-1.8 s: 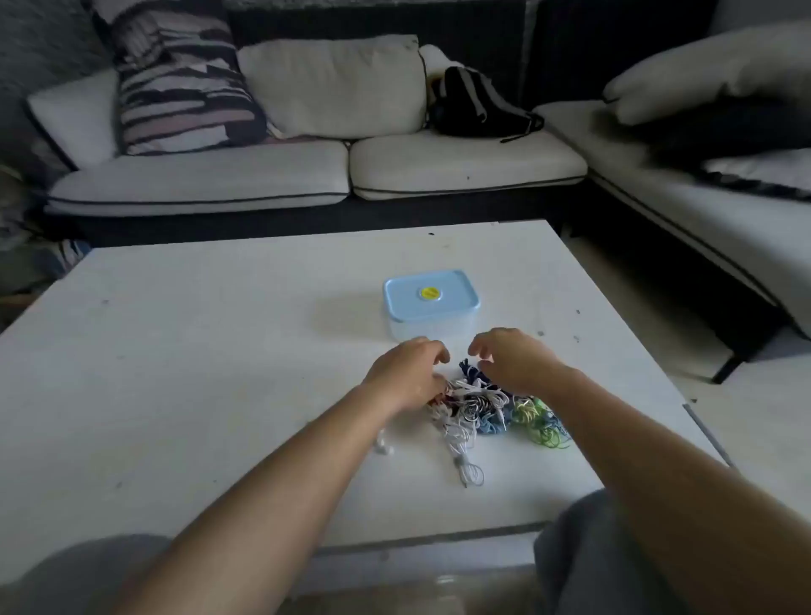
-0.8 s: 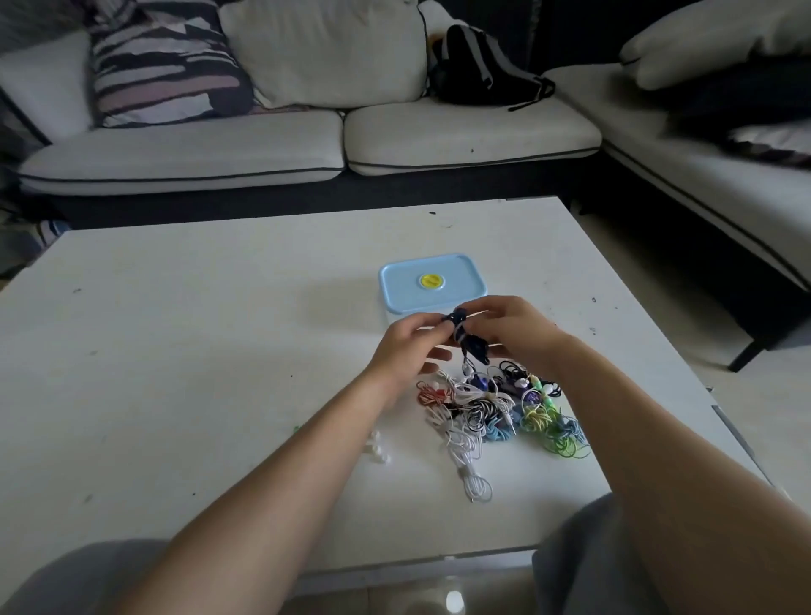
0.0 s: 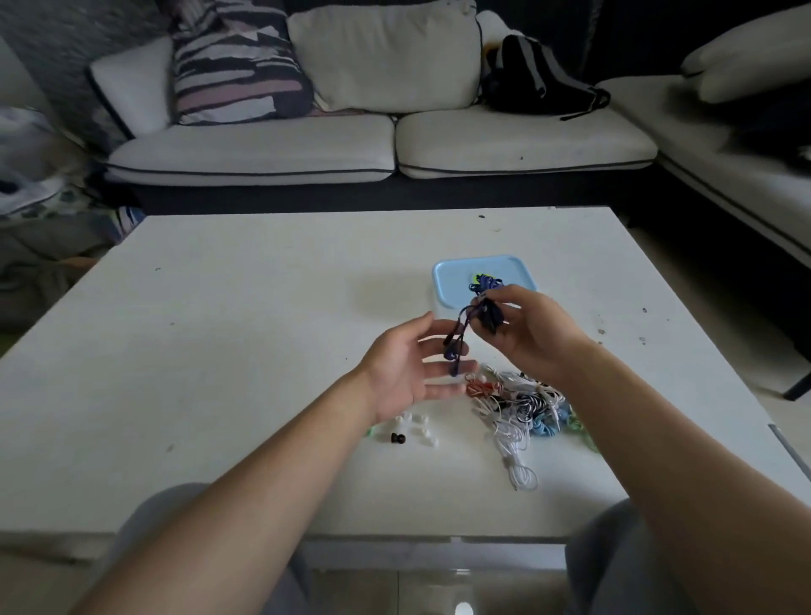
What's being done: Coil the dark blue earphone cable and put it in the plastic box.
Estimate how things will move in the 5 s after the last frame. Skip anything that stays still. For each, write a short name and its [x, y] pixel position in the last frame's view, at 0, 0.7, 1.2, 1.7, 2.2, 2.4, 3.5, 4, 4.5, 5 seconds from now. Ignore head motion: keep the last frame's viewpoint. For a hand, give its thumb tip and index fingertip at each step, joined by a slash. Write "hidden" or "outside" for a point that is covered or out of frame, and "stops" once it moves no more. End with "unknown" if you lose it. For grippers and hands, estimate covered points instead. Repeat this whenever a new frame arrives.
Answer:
dark blue earphones: [484, 308] [447, 368] [472, 374] [475, 381] [498, 367] [493, 369] [478, 352] [478, 349] [479, 349] [474, 353]
black ear tip: [417, 395] [417, 395] [417, 395] [417, 395] [417, 395] [419, 384] [439, 304] [441, 301] [443, 304] [448, 304]
left hand: [437, 320]/[463, 333] [442, 355]/[450, 331] [462, 362]/[448, 331] [448, 361]/[447, 328] [413, 377]/[430, 378] [414, 387]/[432, 388] [434, 308]/[438, 296] [437, 307]/[436, 292] [436, 314]/[439, 296] [442, 311]/[439, 298]
right hand: [483, 296]/[479, 296] [449, 327]/[446, 329] [441, 336]/[449, 333] [457, 337]/[450, 340] [487, 318]/[472, 308] [478, 323]/[465, 318] [459, 308]/[457, 301] [455, 307]/[453, 305] [456, 306]/[455, 304] [463, 309]/[452, 309]

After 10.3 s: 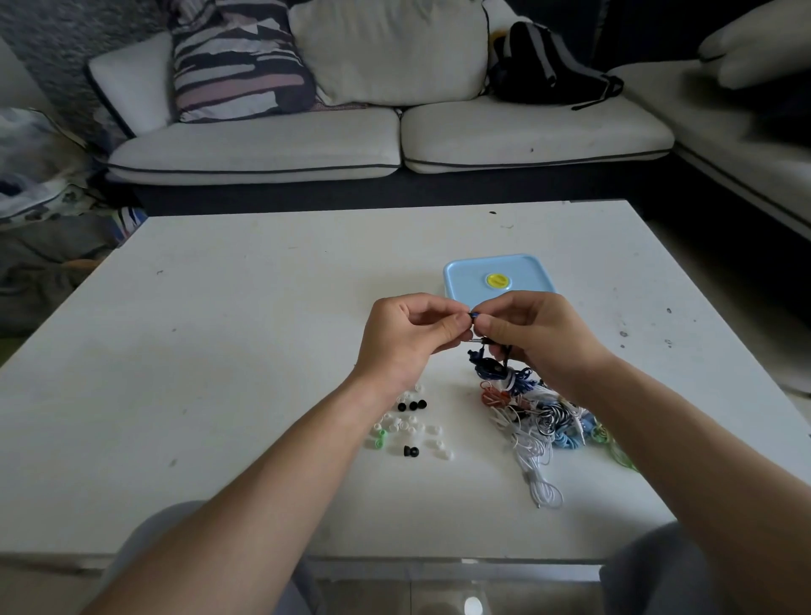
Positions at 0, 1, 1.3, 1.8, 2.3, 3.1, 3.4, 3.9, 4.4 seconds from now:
dark blue earphones: [494, 364] [495, 370] [495, 367] [493, 365] [497, 363] [500, 391] [498, 394] [488, 380] [486, 370]
black ear tip: [473, 317] [472, 324] [473, 321] [473, 313] [493, 311] hidden hidden hidden hidden
black ear tip: [422, 403] [422, 403] [422, 403] [422, 403] [422, 403] [422, 403] [428, 384] [437, 351] [446, 318]
left hand: [465, 319]/[465, 312] [466, 331]/[466, 319] [463, 326]/[468, 314] [453, 303]/[459, 310] [461, 332]/[455, 320] [421, 391]/[433, 389] [410, 403]/[431, 402] [448, 343]/[447, 330] [441, 326]/[445, 308]
right hand: [475, 324]/[475, 322] [482, 331]/[474, 327] [484, 327]/[476, 324] [485, 319]/[475, 318] [499, 315]/[487, 305] [469, 338]/[468, 344] [465, 337]/[464, 345] [466, 331]/[460, 328] [466, 319]/[463, 315]

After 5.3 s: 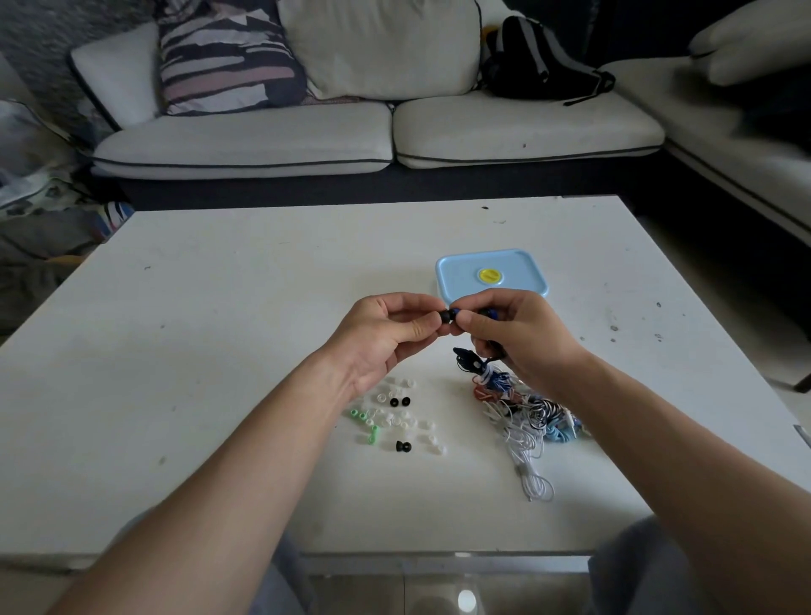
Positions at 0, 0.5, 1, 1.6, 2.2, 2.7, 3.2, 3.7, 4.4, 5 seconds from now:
dark blue earphones: [482, 365] [489, 362] [488, 366] [486, 365] [491, 365] [495, 365] [492, 362] [496, 360] stops

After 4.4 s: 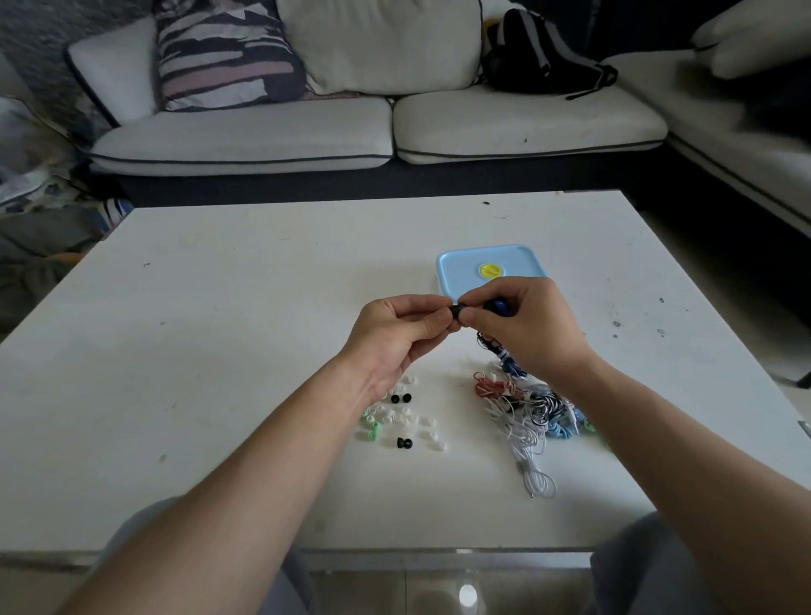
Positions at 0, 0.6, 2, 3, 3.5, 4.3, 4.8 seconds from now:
black ear tip: [455, 311] [457, 311] [461, 313] [462, 311] [465, 315] [469, 306] [492, 291]
left hand: [449, 317]/[451, 304] [450, 319]/[452, 305] [453, 319]/[456, 307] [456, 315]/[462, 306] [458, 316]/[461, 314] [459, 307]/[465, 302] [453, 293]/[465, 297]
right hand: [461, 313]/[463, 306] [465, 315]/[464, 309] [468, 319]/[464, 316] [467, 314]/[470, 309] [470, 319]/[468, 317] [475, 313]/[469, 313] [495, 290]/[477, 293]

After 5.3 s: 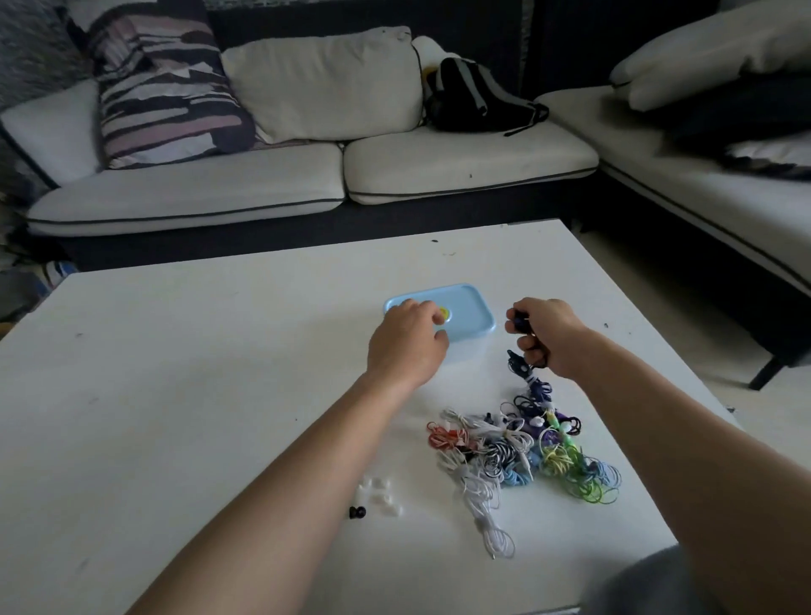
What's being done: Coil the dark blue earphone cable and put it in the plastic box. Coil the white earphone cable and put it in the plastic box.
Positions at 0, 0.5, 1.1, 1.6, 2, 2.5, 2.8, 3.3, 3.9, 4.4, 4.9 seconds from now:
dark blue earphones: [527, 374] [523, 387] [523, 387] [489, 368] [498, 372] [416, 324] [409, 347] [409, 347] [409, 347] [409, 347] hidden
light blue box lid: [446, 313] [440, 309] [378, 262] [382, 341] [406, 354] stops
clear plastic box: [457, 346] [469, 349] [434, 335] [421, 290] [410, 334] [400, 344] stops
white earphones: [512, 437] [512, 437] [512, 437] [512, 437] [512, 437] [512, 437] [512, 437] [512, 437] [496, 406] [416, 361] [433, 392]
left hand: [439, 329]/[438, 319] [464, 333]/[446, 325] [365, 268]/[362, 278] [364, 355]/[368, 356] [340, 357]/[348, 369] [359, 330]/[362, 316] [349, 323]/[358, 319] [403, 393]/[408, 393] [426, 407]/[419, 393] [406, 391]/[422, 390] [381, 383]/[382, 366]
right hand: [517, 312]/[511, 319] [506, 333]/[497, 337] [499, 335]/[503, 341] [484, 315]/[483, 322] [474, 300]/[477, 323] [382, 263]/[375, 293] [390, 282]/[389, 304] [463, 386]/[459, 393] [467, 377]/[463, 367] [406, 336]/[398, 332] [393, 347]/[394, 369]

